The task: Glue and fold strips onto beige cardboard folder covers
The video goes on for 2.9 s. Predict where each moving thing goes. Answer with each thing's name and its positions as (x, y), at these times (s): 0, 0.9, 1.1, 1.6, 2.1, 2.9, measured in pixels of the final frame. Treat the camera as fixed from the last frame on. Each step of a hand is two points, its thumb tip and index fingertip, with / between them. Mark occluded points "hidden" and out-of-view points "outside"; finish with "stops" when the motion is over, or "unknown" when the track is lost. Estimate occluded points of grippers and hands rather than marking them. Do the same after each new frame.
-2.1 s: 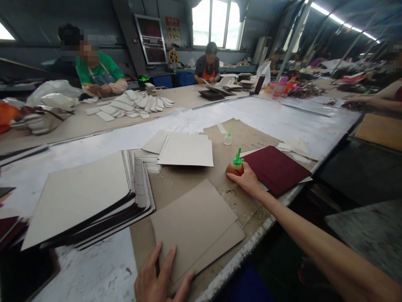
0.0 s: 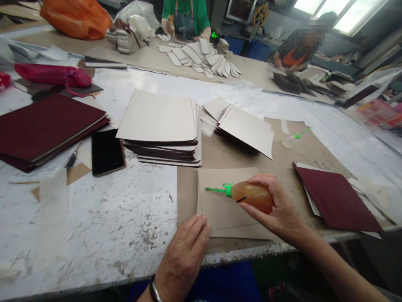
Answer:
amber glue bottle with green nozzle: (251, 196) (245, 184) (243, 180) (247, 186) (263, 223) (302, 238)
right hand: (244, 202)/(249, 184) (238, 191)/(243, 174) (236, 186)/(240, 171) (240, 193)/(245, 176) (256, 232)/(256, 209) (293, 247)/(297, 223)

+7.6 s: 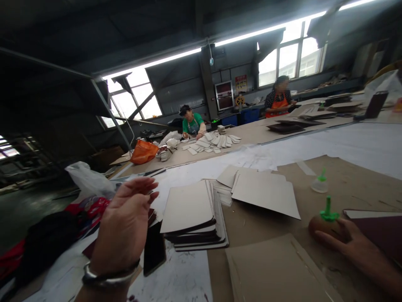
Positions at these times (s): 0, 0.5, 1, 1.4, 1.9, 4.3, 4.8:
amber glue bottle with green nozzle: (327, 228) (334, 239) stops
beige cardboard sheet: (280, 275) (280, 275) (280, 275) (280, 275) outside hidden hidden
white folder cover board: (265, 191) (265, 191) (265, 191) (265, 191) (265, 191) (262, 191) (261, 217)
left hand: (153, 193)/(150, 182) (191, 238)/(187, 230) unknown
right hand: (318, 227)/(328, 221) (356, 252)/(354, 235) outside outside outside (272, 208)/(267, 206) (297, 250)/(280, 229)

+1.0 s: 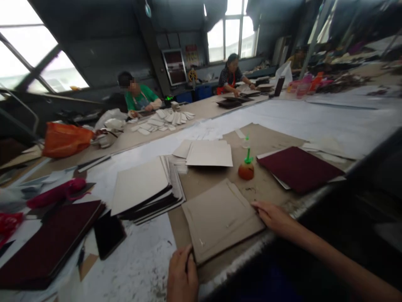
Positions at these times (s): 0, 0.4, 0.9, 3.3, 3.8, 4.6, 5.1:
beige cardboard sheet: (219, 216) (219, 216) (218, 219) hidden hidden (103, 248) (127, 183)
white folder cover board: (210, 154) (210, 154) (210, 154) (210, 156) (206, 169) (215, 192) (215, 192)
right hand: (260, 214)/(249, 212) (261, 217)/(249, 214) (263, 222)/(252, 218) (216, 166)/(213, 166) (225, 184)/(216, 175) outside/(128, 289) (93, 235)/(123, 231)

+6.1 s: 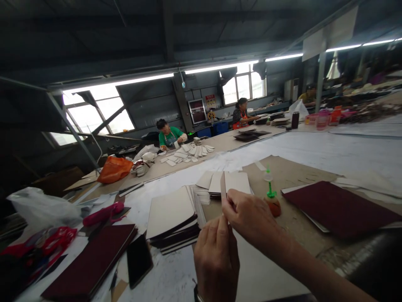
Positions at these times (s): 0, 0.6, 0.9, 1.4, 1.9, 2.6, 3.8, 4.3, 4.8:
beige cardboard sheet: (224, 193) (245, 240) (244, 245) (251, 257) (250, 260) (249, 257) (252, 257) (252, 255) (250, 258)
left hand: (226, 231)/(228, 217) (198, 262)/(201, 262) (208, 264)/(207, 268) (221, 277)/(220, 280) (225, 280)/(219, 284) (227, 283)/(219, 284) (224, 279)/(222, 282) (226, 279)/(222, 282) (229, 279)/(221, 283)
right hand: (226, 197)/(230, 209) (271, 218)/(283, 230) (269, 224)/(285, 237) (281, 240)/(294, 252) (280, 239)/(288, 251) (280, 241)/(288, 251) (278, 242)/(290, 252) (278, 243)/(290, 252) (279, 242)/(287, 252)

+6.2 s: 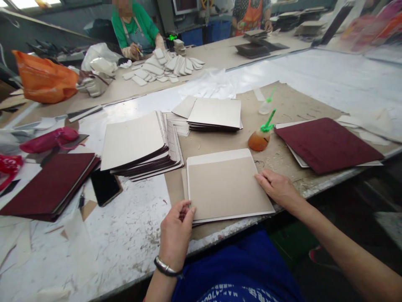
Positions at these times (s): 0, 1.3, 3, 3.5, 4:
white folder cover board: (219, 156) (219, 156) (221, 157) (215, 149) (207, 138)
left hand: (195, 206)/(192, 203) (196, 208)/(194, 203) (201, 211)/(207, 202) unknown
right hand: (257, 176)/(264, 185) (257, 176)/(264, 185) (258, 177)/(256, 188) unknown

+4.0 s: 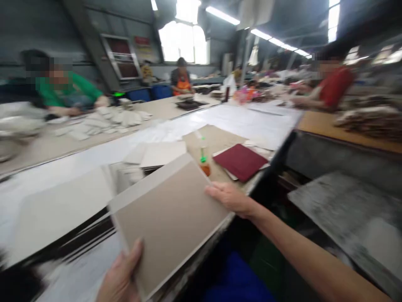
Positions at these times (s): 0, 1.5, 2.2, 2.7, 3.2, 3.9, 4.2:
beige cardboard sheet: (173, 225) (148, 237) (155, 231) (158, 228) (161, 237) (162, 239) (164, 233)
white folder cover board: (151, 182) (133, 193) (143, 186) (146, 187) (146, 197) (148, 200) (153, 197)
left hand: (150, 231)/(154, 225) (112, 265)/(119, 249) (115, 257)/(125, 243) (120, 256)/(127, 242) (132, 259)/(134, 244) (136, 260)/(138, 246) (135, 256)/(141, 242)
right hand: (202, 190)/(196, 195) (182, 203)/(177, 209) (185, 207)/(181, 206) (187, 206)/(183, 207) (192, 203)/(184, 207) (188, 207)/(186, 212) (190, 209)/(187, 210)

